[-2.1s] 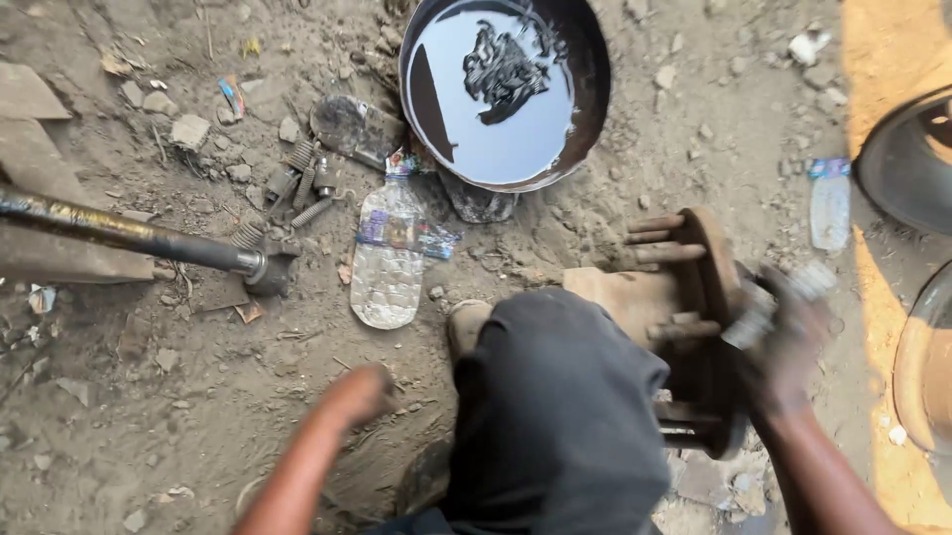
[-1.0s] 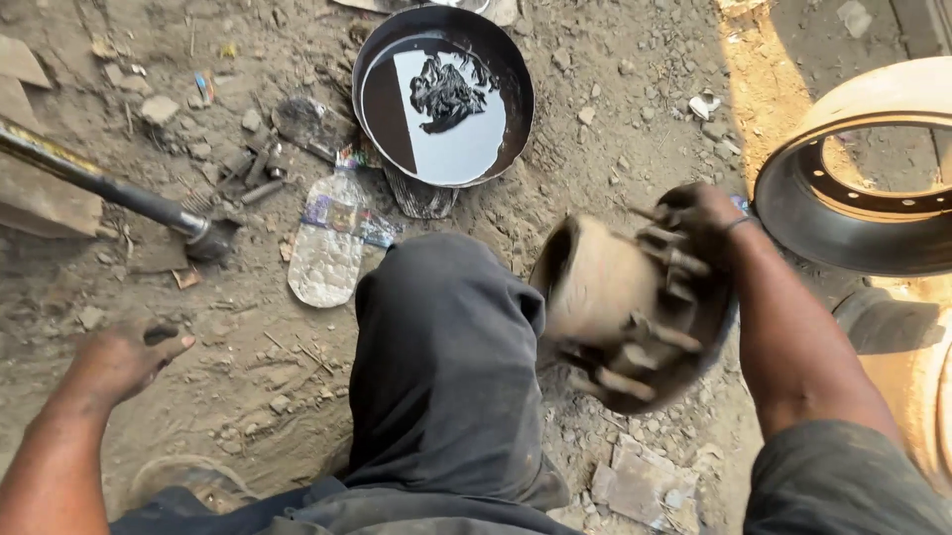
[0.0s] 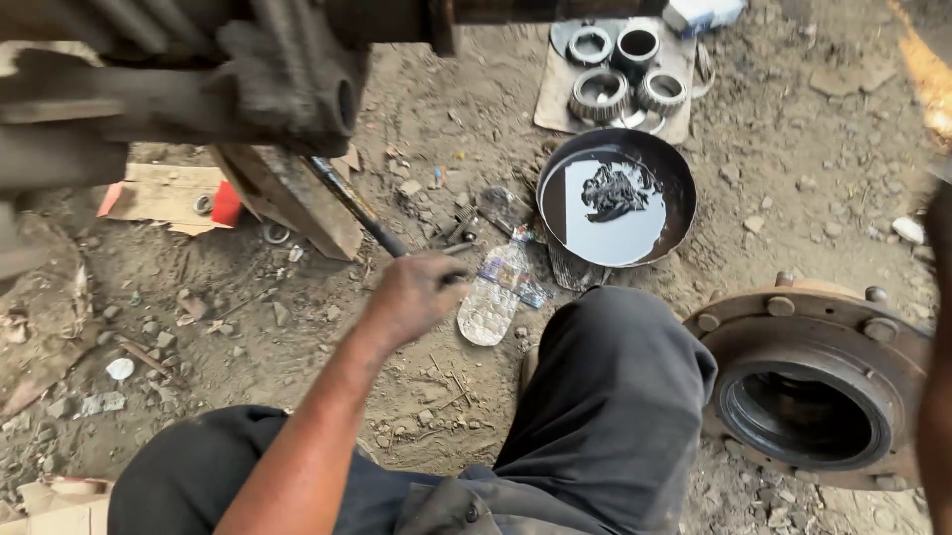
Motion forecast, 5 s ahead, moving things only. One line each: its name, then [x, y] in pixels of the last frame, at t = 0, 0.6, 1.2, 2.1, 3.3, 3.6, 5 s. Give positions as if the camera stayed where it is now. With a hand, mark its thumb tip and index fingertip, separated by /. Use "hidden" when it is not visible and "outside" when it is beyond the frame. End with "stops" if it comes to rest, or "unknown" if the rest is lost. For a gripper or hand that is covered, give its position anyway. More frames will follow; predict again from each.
thin flat metal scraper blade: hidden hidden [762, 484] [395, 199] [380, 189] [384, 180] [369, 184]
left hand: [474, 292]/[470, 281] [583, 487]/[570, 486] [588, 482]/[587, 488] [344, 174]/[356, 176] [378, 193]/[390, 194] [375, 183]/[384, 185] [364, 194]/[366, 193]

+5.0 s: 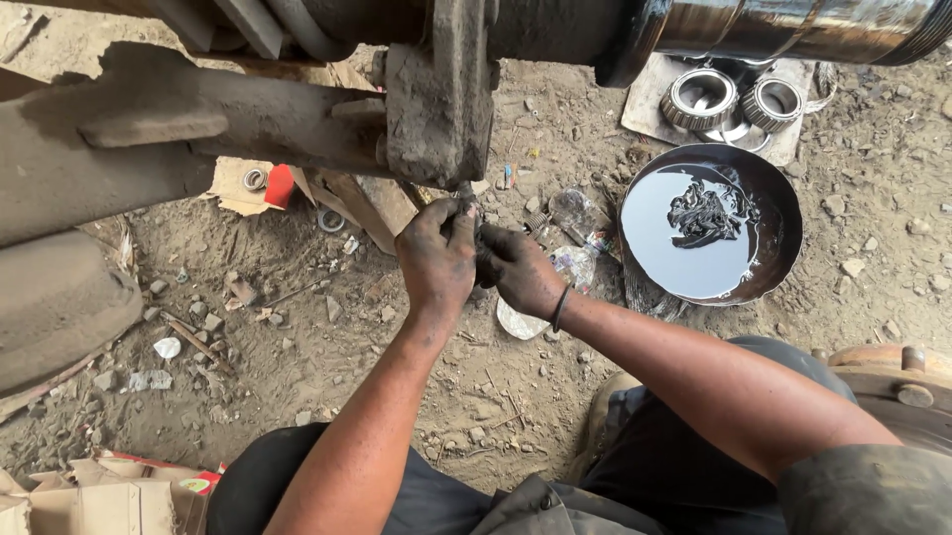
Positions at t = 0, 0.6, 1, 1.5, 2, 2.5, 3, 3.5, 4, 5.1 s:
thin flat metal scraper blade: [469, 202] [468, 203] [481, 198] [479, 201] [473, 204] [477, 201] [474, 195] [471, 188] [482, 171] [478, 139]
left hand: [463, 215]/[464, 212] [467, 213]/[464, 221] [478, 208]/[472, 200] [478, 216]/[472, 206] [473, 223]/[479, 225] [472, 219]/[478, 231] [473, 213]/[479, 220] [470, 204]/[476, 219] [462, 197]/[470, 206] [437, 187]/[383, 131]
right hand: [473, 253]/[467, 251] [472, 270]/[470, 245] [488, 236]/[483, 234] [486, 239]/[485, 246] [483, 251]/[477, 243] [479, 260]/[476, 252] [478, 247]/[474, 235] [475, 249]/[475, 251] [481, 229]/[482, 243] [481, 187]/[484, 207]

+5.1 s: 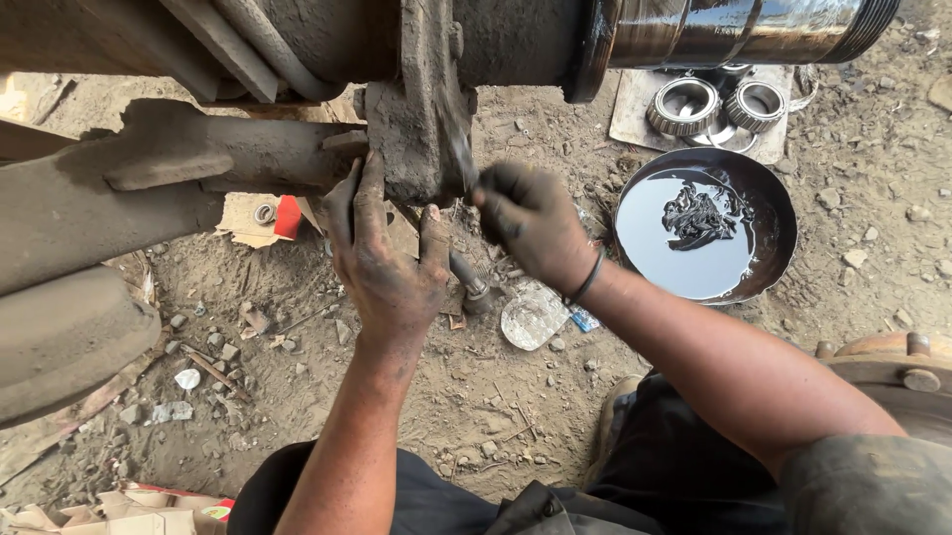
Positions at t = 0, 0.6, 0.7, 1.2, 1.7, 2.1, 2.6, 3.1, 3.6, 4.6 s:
thin flat metal scraper blade: [464, 160] [463, 137] [462, 115] [461, 163] [443, 184] [455, 192] [453, 190] [454, 190] [449, 199] [451, 190]
left hand: [429, 207]/[375, 160] [422, 217]/[375, 163] [417, 218]/[375, 165] [400, 214]/[378, 164] [400, 204]/[378, 162] [406, 209]/[379, 160] [407, 210]/[379, 162] [404, 209]/[378, 161] stops
right hand: [470, 204]/[475, 222] [468, 170]/[469, 192] [474, 159]/[474, 180] [486, 214]/[479, 221] [479, 243]/[483, 228] [475, 252]/[484, 243] [482, 232]/[477, 216] [473, 244]/[485, 236] [481, 227]/[472, 206] [476, 241]/[486, 245]

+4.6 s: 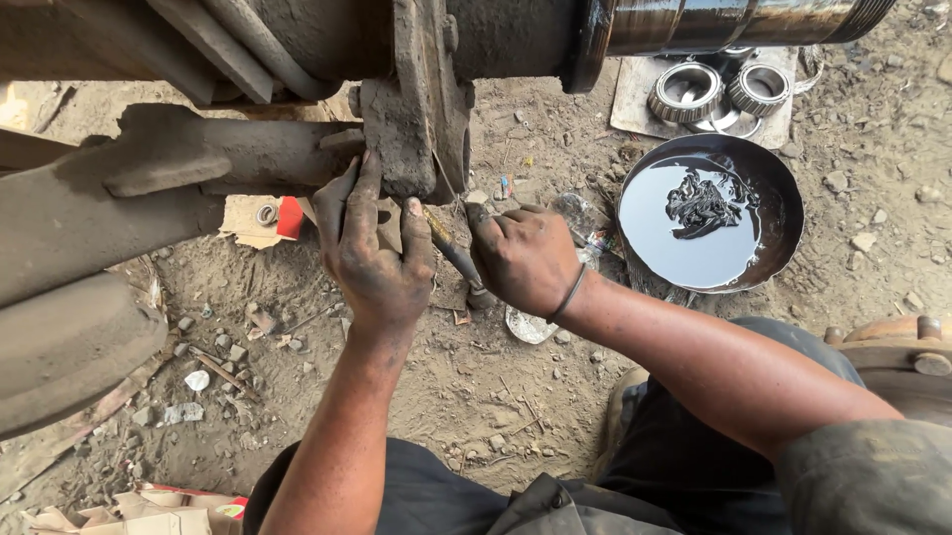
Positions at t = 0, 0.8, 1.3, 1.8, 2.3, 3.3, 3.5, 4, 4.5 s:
thin flat metal scraper blade: [451, 184] [447, 179] [460, 170] [454, 165] [445, 153] [454, 158] [460, 143] [450, 137] [465, 135]
right hand: [478, 235]/[488, 239] [480, 203]/[480, 209] [483, 195]/[479, 187] [480, 195]/[473, 177] [474, 178]/[466, 159] [479, 185]/[480, 191] [480, 175]/[479, 184] [477, 194]/[484, 194] [495, 186]/[503, 197]

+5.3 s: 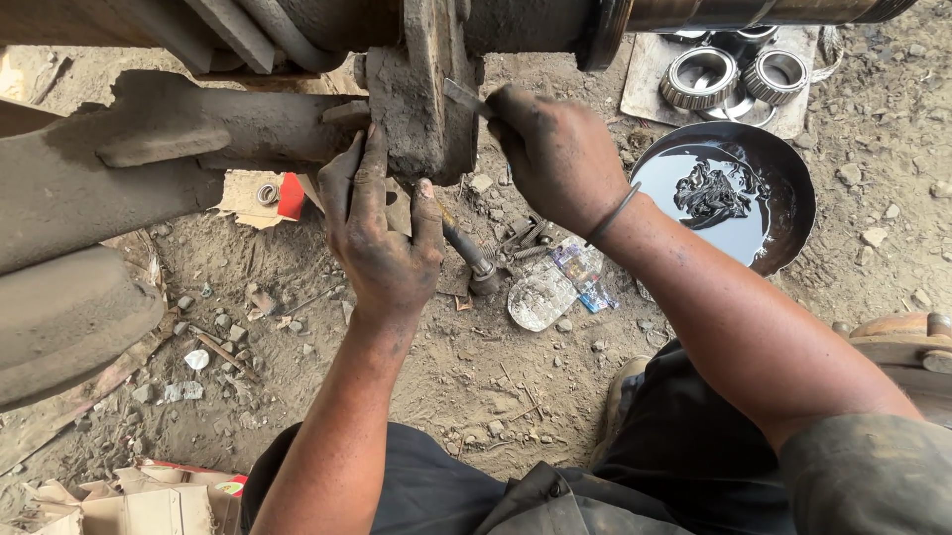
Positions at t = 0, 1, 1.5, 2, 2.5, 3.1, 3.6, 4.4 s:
thin flat metal scraper blade: [470, 100] [481, 158] [490, 110] [484, 99] [478, 94] [485, 135] [473, 129] [459, 137]
left hand: [418, 185]/[379, 129] [422, 185]/[383, 132] [421, 185]/[384, 130] [415, 189]/[375, 132] [413, 191]/[372, 136] [412, 196]/[371, 142] [403, 200]/[364, 148] [408, 199]/[350, 144]
right hand: [501, 119]/[499, 112] [506, 170]/[507, 178] [513, 121]/[505, 116] [514, 119]/[507, 116] [507, 114]/[501, 114] [492, 128]/[489, 148] [474, 129]/[476, 156] [465, 141]/[465, 166]

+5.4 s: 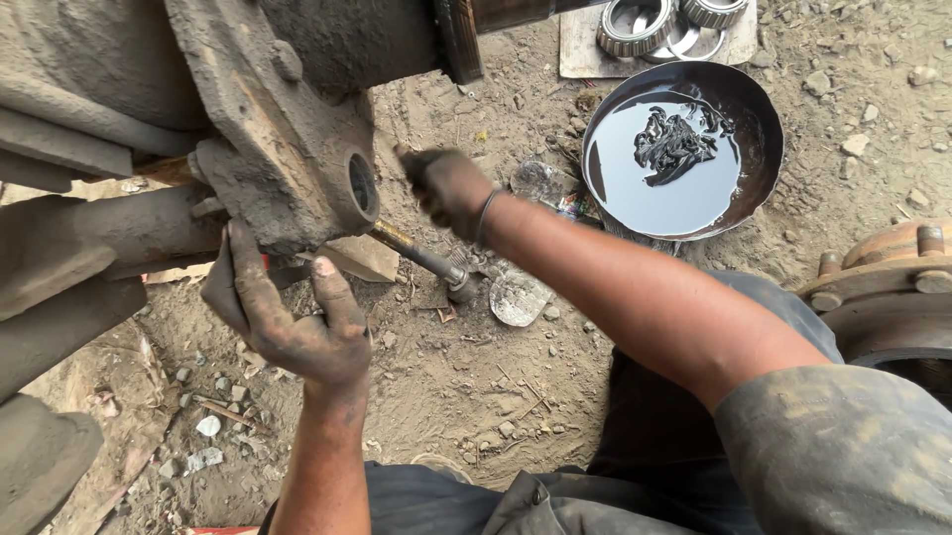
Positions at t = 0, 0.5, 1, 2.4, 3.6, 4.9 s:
thin flat metal scraper blade: [394, 146] [392, 164] [381, 168] [368, 148] [365, 132] [356, 131]
right hand: [395, 153]/[398, 188] [395, 166]/[390, 189] [394, 184]/[386, 191] [380, 153]/[386, 174] [383, 141]/[402, 169] [375, 137]/[400, 159]

